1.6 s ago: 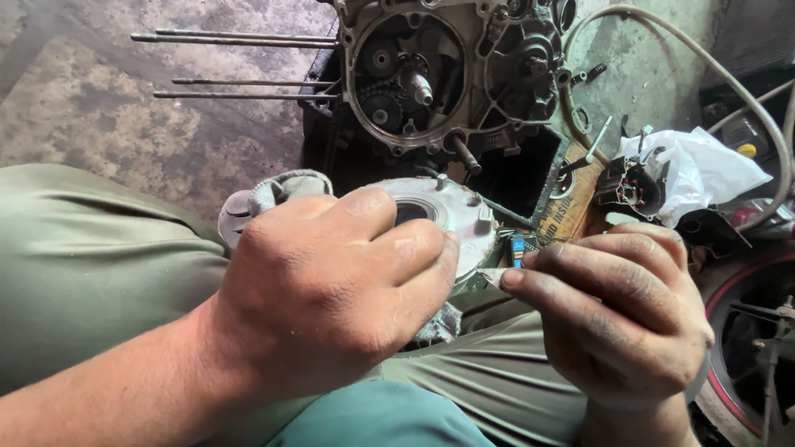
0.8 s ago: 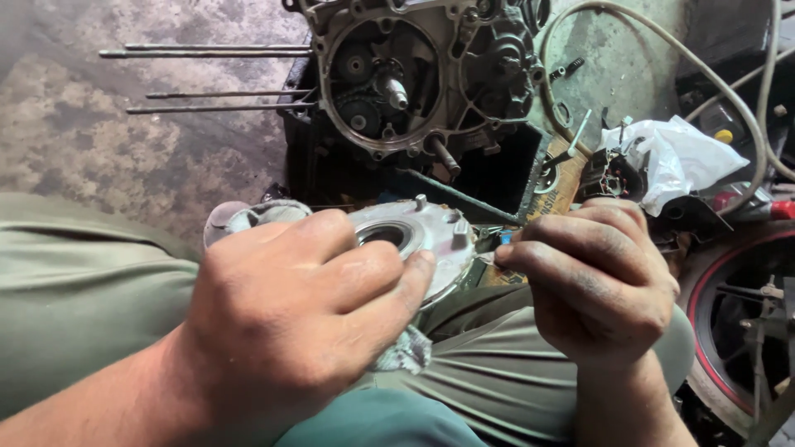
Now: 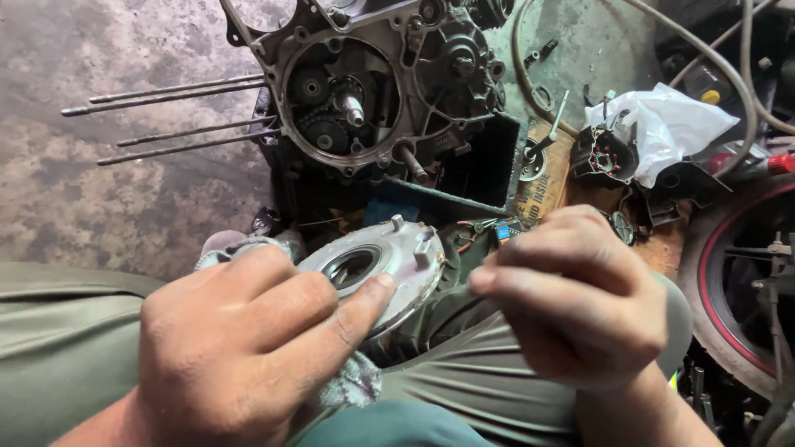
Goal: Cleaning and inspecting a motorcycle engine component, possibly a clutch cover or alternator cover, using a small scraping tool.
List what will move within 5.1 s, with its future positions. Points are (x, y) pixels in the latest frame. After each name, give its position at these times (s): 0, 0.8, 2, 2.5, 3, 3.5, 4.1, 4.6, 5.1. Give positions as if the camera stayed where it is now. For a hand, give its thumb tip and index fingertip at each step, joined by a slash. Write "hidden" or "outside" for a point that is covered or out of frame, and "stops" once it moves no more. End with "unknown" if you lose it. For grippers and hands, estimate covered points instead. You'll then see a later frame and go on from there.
round aluminium engine cover plate: (354, 273) (356, 273) (343, 267) (342, 264) (332, 267) (312, 285) (307, 302) (303, 300) (318, 306)
flat metal scraper blade: hidden hidden hidden (447, 277) (438, 263) (452, 219) (404, 275) (416, 255) (427, 238)
grey cloth rag: (255, 252) (250, 254) (232, 249) (230, 248) (224, 252) (206, 275) (191, 282) (183, 274) (192, 275)
left hand: (343, 354)/(378, 279) (336, 369)/(378, 284) (324, 366)/(378, 289) (331, 363)/(382, 292) (324, 353)/(372, 285) (283, 394)/(342, 315) (334, 344)/(300, 369) (328, 348)/(253, 391) (342, 356)/(256, 391)
right hand: (493, 278)/(495, 264) (479, 265)/(478, 256) (482, 273)/(476, 252) (476, 276)/(473, 262) (468, 270)/(461, 252) (479, 246)/(474, 219) (426, 262)/(406, 248) (457, 278)/(443, 249) (445, 252)/(427, 239)

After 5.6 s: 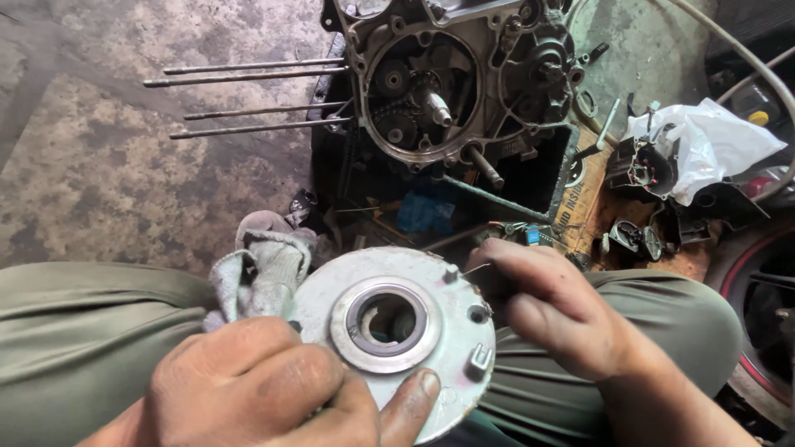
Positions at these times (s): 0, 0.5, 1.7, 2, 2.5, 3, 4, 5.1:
round aluminium engine cover plate: (388, 324) (380, 324) (382, 328) (384, 329) (381, 318) (412, 331) (407, 302) (380, 289)
flat metal scraper blade: (477, 267) (477, 256) (502, 325) (506, 330) (509, 273) (515, 308) (492, 346) (467, 337)
grey cloth rag: (263, 281) (253, 276) (258, 278) (261, 277) (285, 274) (326, 388) (308, 260) (257, 262)
left hand: (409, 373)/(341, 417) (391, 369)/(328, 414) (399, 378)/(360, 419) (401, 379)/(354, 422) (350, 421)/(388, 349) (408, 354)/(417, 304) (405, 376)/(432, 325) (404, 349)/(430, 311)
right hand: (502, 298)/(470, 281) (482, 356)/(478, 282) (486, 380)/(503, 303) (495, 390)/(487, 314) (504, 291)/(506, 285) (533, 330)/(531, 299) (515, 358)/(515, 320) (486, 359)/(487, 324)

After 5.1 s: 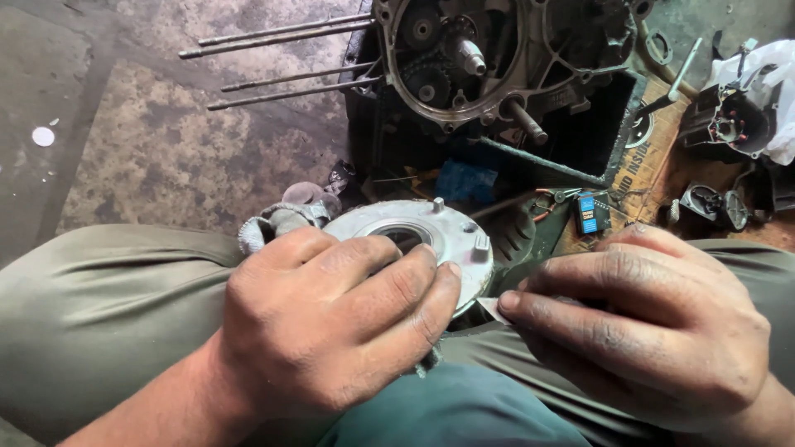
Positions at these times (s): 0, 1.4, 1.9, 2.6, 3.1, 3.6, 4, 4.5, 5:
round aluminium engine cover plate: (397, 255) (433, 298) (425, 285) (418, 302) (416, 313) (410, 270) (414, 264) (404, 258) (410, 265)
flat metal scraper blade: (492, 307) hidden (525, 320) (525, 282) (480, 257) (482, 220) (492, 210) (481, 235) (477, 227)
grey cloth rag: (276, 227) (343, 239) (379, 383) (323, 350) (369, 350) (370, 315) (368, 314) (357, 312) (362, 319)
left hand: (423, 315)/(448, 277) (434, 379)/(467, 320) (413, 355)/(434, 290) (418, 315)/(410, 278) (382, 216)/(392, 231) (378, 174)/(398, 201) (387, 184)/(397, 196) (379, 184)/(385, 189) (389, 191)/(394, 201)
right hand: (513, 330)/(513, 292) (516, 291)/(509, 256) (574, 331)/(566, 281) (565, 292)/(549, 261) (513, 275)/(476, 240) (519, 228)/(477, 204) (521, 230)/(520, 197) (504, 245)/(502, 225) (510, 232)/(510, 211)

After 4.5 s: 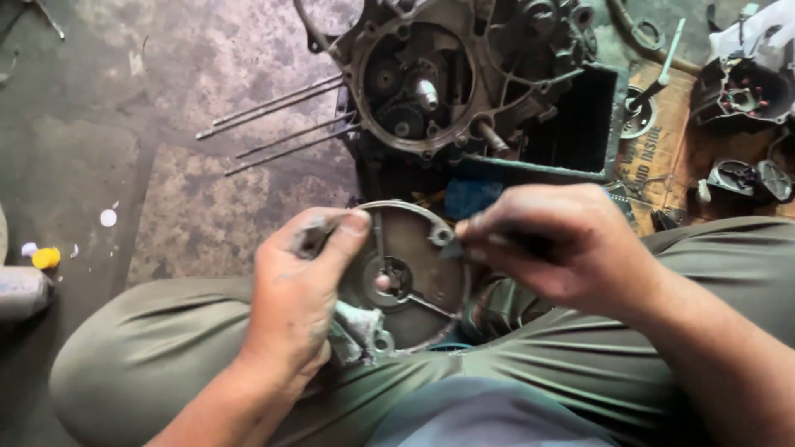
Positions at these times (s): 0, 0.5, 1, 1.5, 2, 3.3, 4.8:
round aluminium engine cover plate: (390, 279) (395, 285) (390, 272) (380, 269) (389, 268) (398, 293) (414, 343)
flat metal scraper blade: (452, 250) (452, 242) (452, 251) (452, 261) (451, 272) (451, 252) (458, 294)
grey cloth rag: (354, 333) (358, 339) (357, 328) (354, 330) (350, 330) (365, 349) (362, 377)
left hand: (357, 219)/(367, 221) (366, 224)/(374, 231) (360, 215)/(368, 223) (350, 212)/(356, 222) (350, 209)/(363, 214) (386, 238)/(399, 224) (418, 303)/(440, 291)
right hand: (475, 255)/(469, 237) (484, 242)/(477, 224) (468, 262)/(463, 246) (468, 281)/(462, 269) (491, 306)/(456, 287) (491, 261)/(462, 247) (501, 290)/(478, 281)

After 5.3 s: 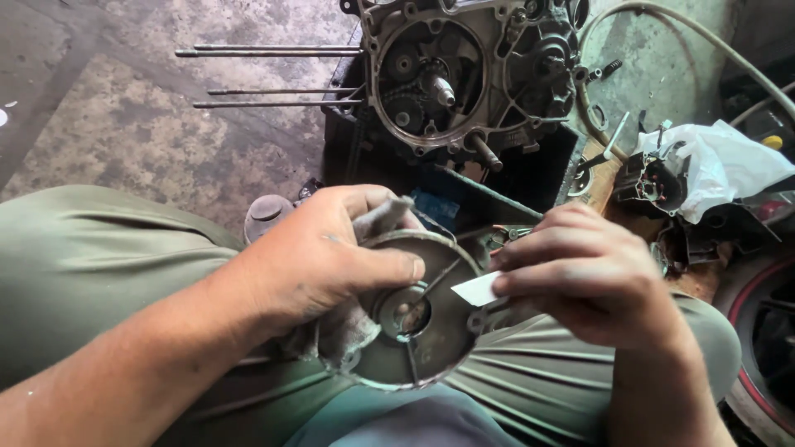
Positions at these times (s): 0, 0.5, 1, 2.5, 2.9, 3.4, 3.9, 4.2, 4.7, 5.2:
round aluminium engine cover plate: (407, 310) (409, 359) (430, 300) (446, 270) (437, 277) (448, 330) (446, 309) (443, 335) (438, 390) (479, 255)
flat metal scraper blade: (476, 289) (450, 268) (475, 240) (510, 249) (506, 259) (502, 269) (519, 297) (513, 295) (467, 256) (556, 190)
grey cloth rag: (340, 335) (348, 364) (375, 327) (378, 318) (368, 324) (376, 357) (376, 341) (369, 358) (357, 394) (397, 302)
left hand: (416, 268)/(419, 244) (435, 323)/(447, 303) (435, 277)/(428, 250) (422, 244)/(439, 242) (421, 248)/(428, 250) (439, 296)/(454, 297) (438, 278)/(459, 271) (435, 303)/(435, 307) (445, 367)/(444, 361) (448, 268)/(459, 235)
right hand: (517, 302)/(511, 278) (486, 280)/(472, 265) (484, 262)/(480, 244) (527, 276)/(526, 255) (533, 278)/(534, 246) (529, 299)/(523, 266) (540, 318)/(534, 287) (540, 319)/(531, 286) (488, 296)/(479, 274) (541, 218)/(558, 185)

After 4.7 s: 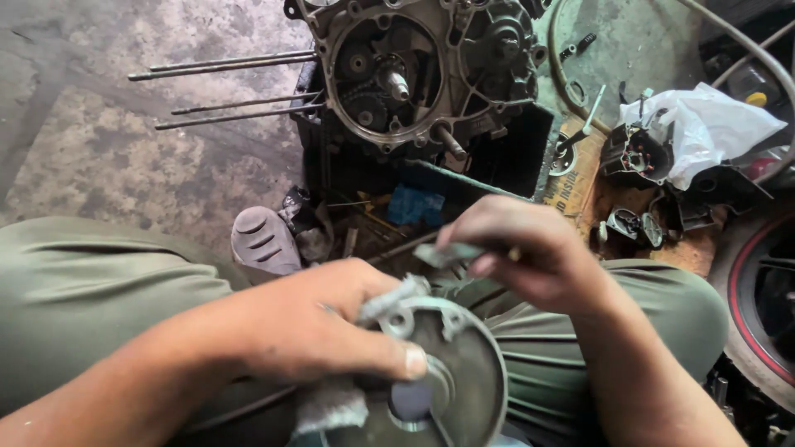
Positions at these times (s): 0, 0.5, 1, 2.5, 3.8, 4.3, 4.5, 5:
round aluminium engine cover plate: (412, 395) (447, 253) (386, 286) (370, 300) (382, 303) (385, 193) (376, 210) (376, 218)
flat metal scraper blade: (437, 255) (519, 179) (479, 287) (449, 299) hidden (489, 208) (459, 239) (463, 260)
grey cloth rag: (330, 407) (366, 309) (325, 319) (309, 323) (318, 327) (347, 290) (329, 296) (313, 297)
left hand: (416, 371)/(419, 364) (411, 271)/(424, 236) (379, 228)/(393, 222) (380, 245)/(384, 247) (395, 256)/(404, 253) (352, 196)/(370, 170) (322, 175)/(356, 181) (321, 169)/(357, 189)
right hand: (462, 293)/(450, 272) (506, 209)/(522, 174) (505, 302)/(497, 274) (468, 320)/(465, 280) (451, 287)/(435, 259) (533, 224)/(480, 197) (488, 248)/(484, 222) (481, 273)/(478, 239)

